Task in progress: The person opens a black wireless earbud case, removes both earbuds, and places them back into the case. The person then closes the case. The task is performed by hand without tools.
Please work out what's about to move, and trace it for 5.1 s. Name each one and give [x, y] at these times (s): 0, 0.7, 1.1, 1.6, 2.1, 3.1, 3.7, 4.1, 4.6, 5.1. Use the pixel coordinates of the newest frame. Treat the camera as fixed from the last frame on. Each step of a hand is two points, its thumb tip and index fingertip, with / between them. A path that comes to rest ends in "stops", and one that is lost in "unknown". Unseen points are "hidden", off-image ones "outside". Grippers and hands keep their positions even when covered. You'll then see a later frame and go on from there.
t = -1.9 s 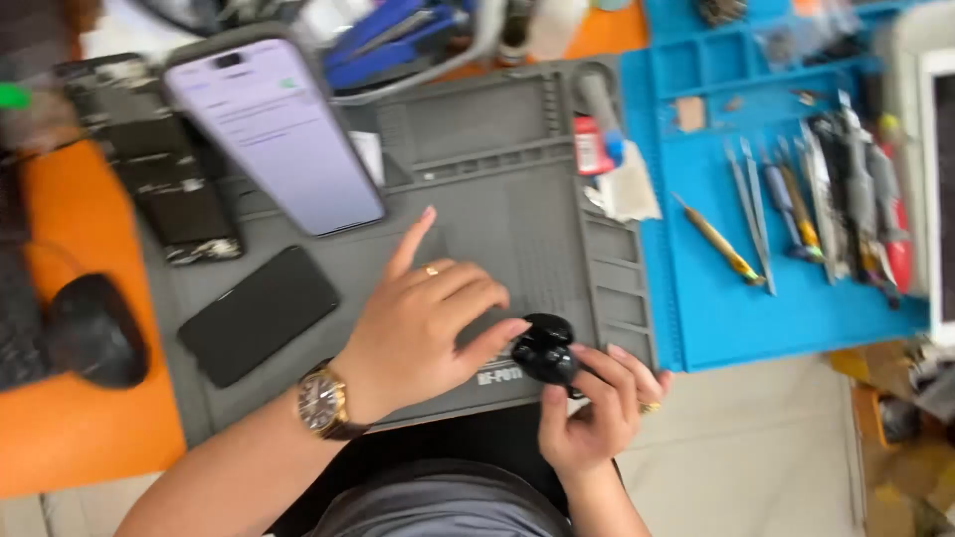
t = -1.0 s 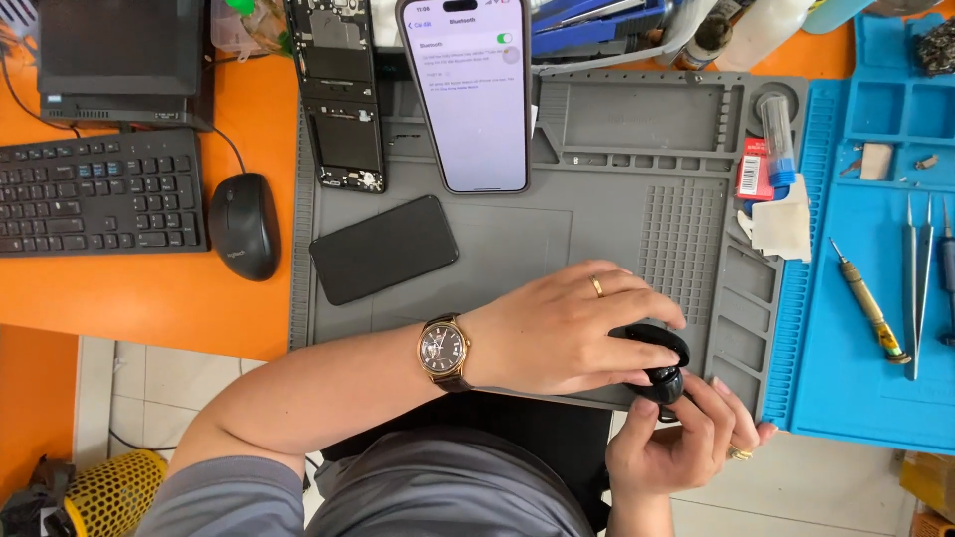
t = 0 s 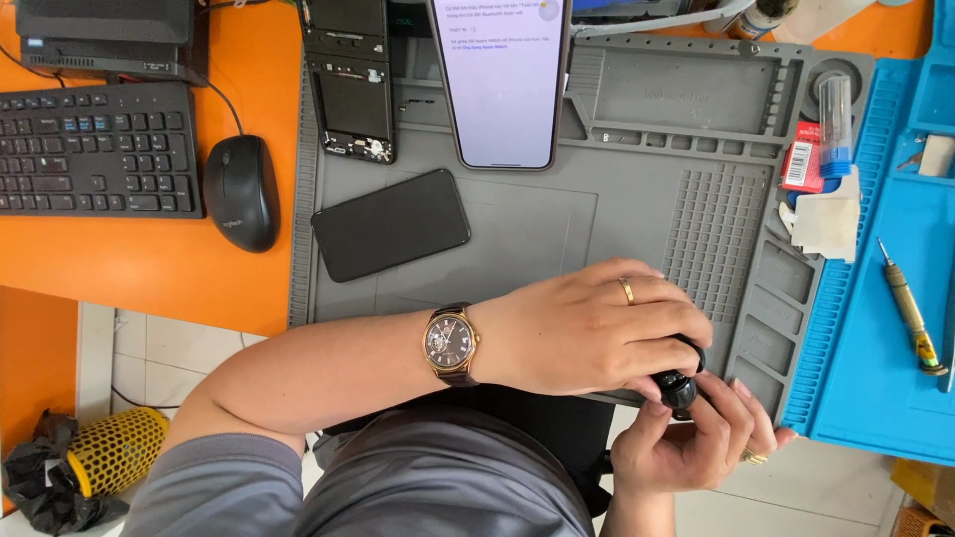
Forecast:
left hand: [664, 391]/[681, 360] [642, 387]/[657, 349] [653, 346]/[664, 356] [639, 367]/[654, 347] [623, 382]/[647, 355] [631, 397]/[643, 359] [639, 401]/[689, 368] [664, 371]/[684, 366] [664, 374]/[675, 367] [656, 393]/[659, 364]

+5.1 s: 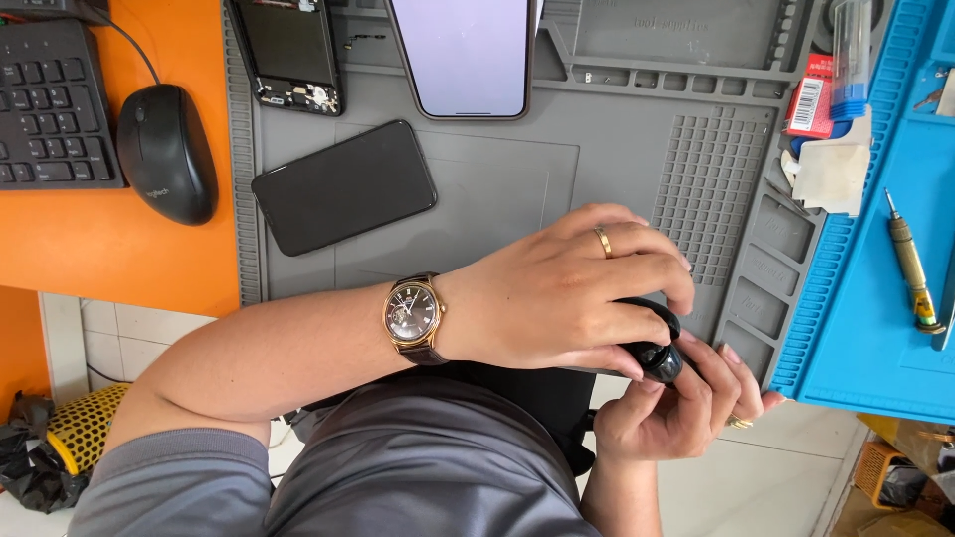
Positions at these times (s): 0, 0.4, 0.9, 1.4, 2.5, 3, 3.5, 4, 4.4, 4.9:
left hand: [642, 365]/[646, 334] [648, 372]/[643, 327] [654, 380]/[653, 332] [639, 376]/[657, 347] [634, 358]/[643, 323] [634, 350]/[643, 320] [636, 354]/[645, 319] [636, 352]/[652, 322] stops

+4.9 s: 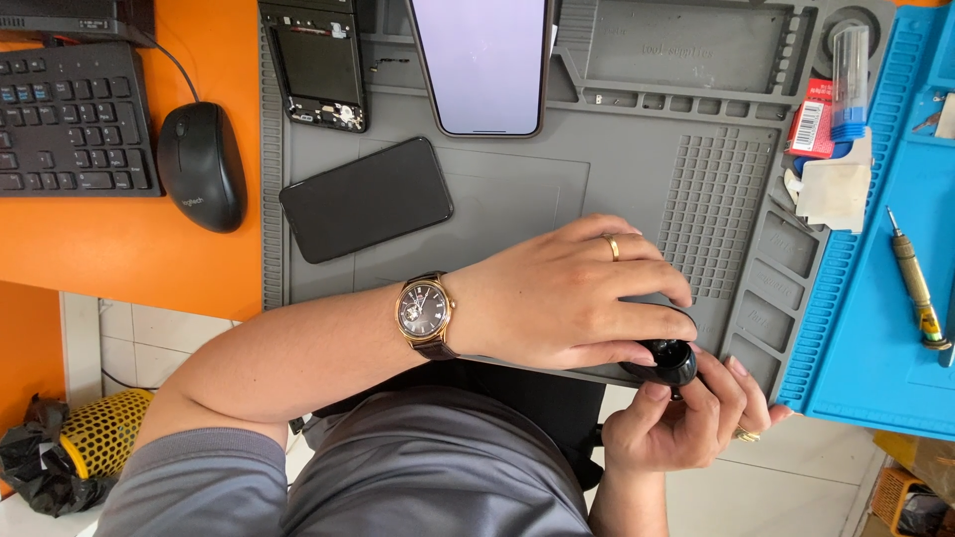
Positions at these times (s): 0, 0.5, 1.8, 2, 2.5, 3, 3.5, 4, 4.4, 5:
left hand: [653, 354]/[672, 333] [659, 349]/[664, 328] [646, 335]/[672, 336] [652, 338]/[689, 340] [645, 328]/[662, 342] [632, 338]/[650, 351] [648, 327]/[666, 349] [655, 346]/[669, 343] [651, 346]/[658, 340] [655, 371]/[660, 344]

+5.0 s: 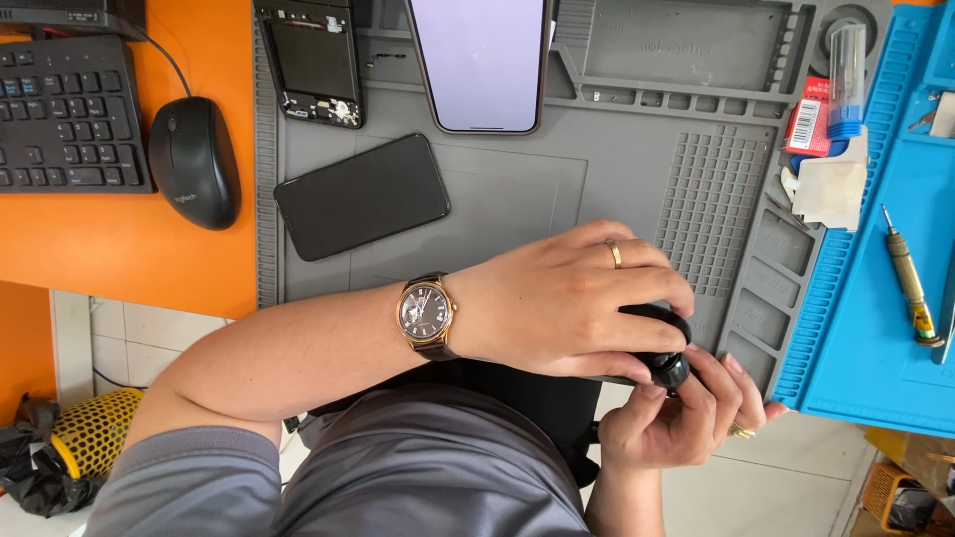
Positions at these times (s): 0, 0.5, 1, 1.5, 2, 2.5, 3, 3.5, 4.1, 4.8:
left hand: [653, 368]/[658, 341] [648, 393]/[649, 343] [652, 390]/[654, 344] [645, 382]/[657, 349] [641, 377]/[663, 350] [645, 354]/[661, 332] [645, 358]/[664, 331] [644, 346]/[646, 334] [619, 377]/[613, 339] [627, 375]/[632, 339]

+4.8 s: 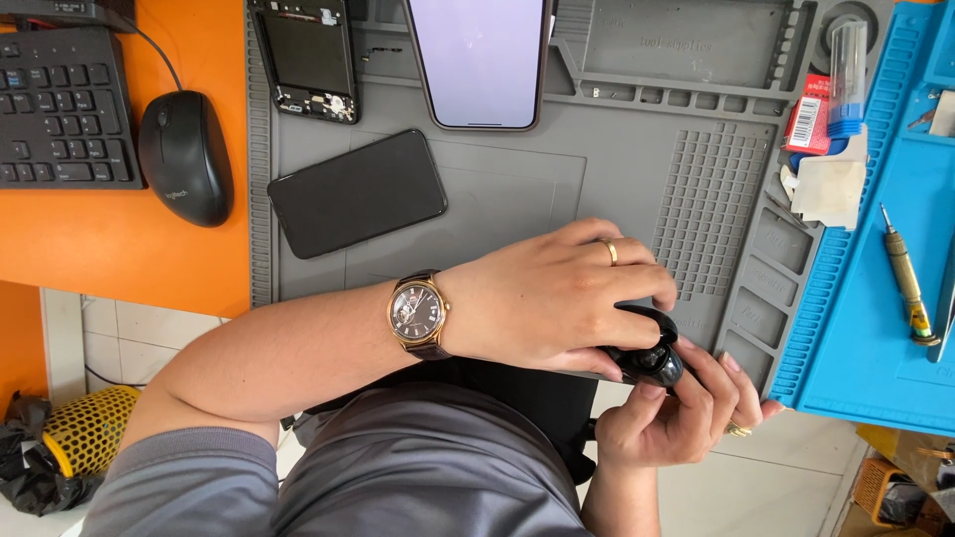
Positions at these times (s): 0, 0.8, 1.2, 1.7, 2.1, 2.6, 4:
left hand: [625, 374]/[630, 338] [614, 379]/[620, 336] [615, 365]/[633, 334] [619, 370]/[636, 331] [615, 370]/[633, 328] [599, 217]/[617, 208] [608, 240]/[676, 205]

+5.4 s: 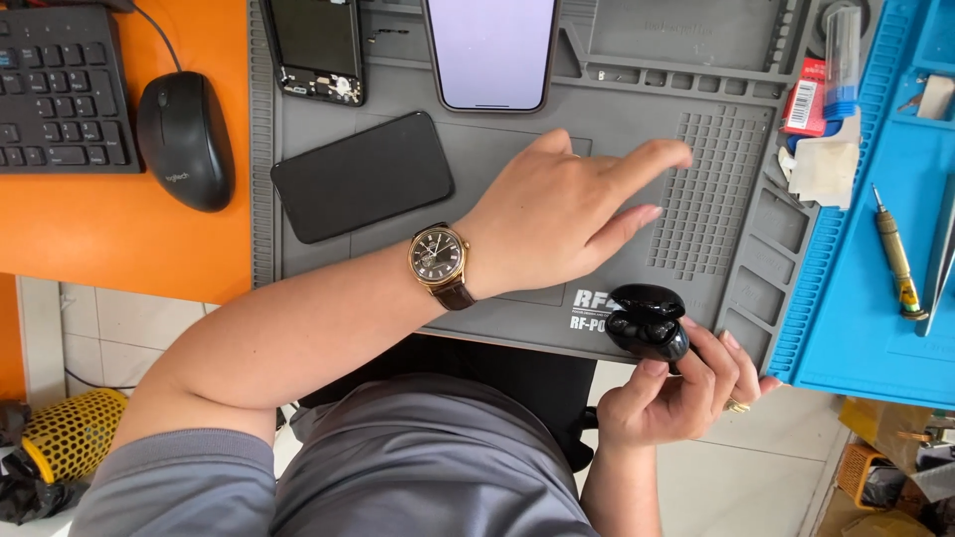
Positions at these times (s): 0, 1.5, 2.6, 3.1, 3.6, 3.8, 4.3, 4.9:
left hand: [649, 208]/[673, 167] [644, 215]/[629, 219] [647, 362]/[594, 329] [644, 330]/[668, 307] [643, 345]/[661, 315] [645, 345]/[661, 313] [646, 344]/[660, 315] [650, 332]/[664, 312]

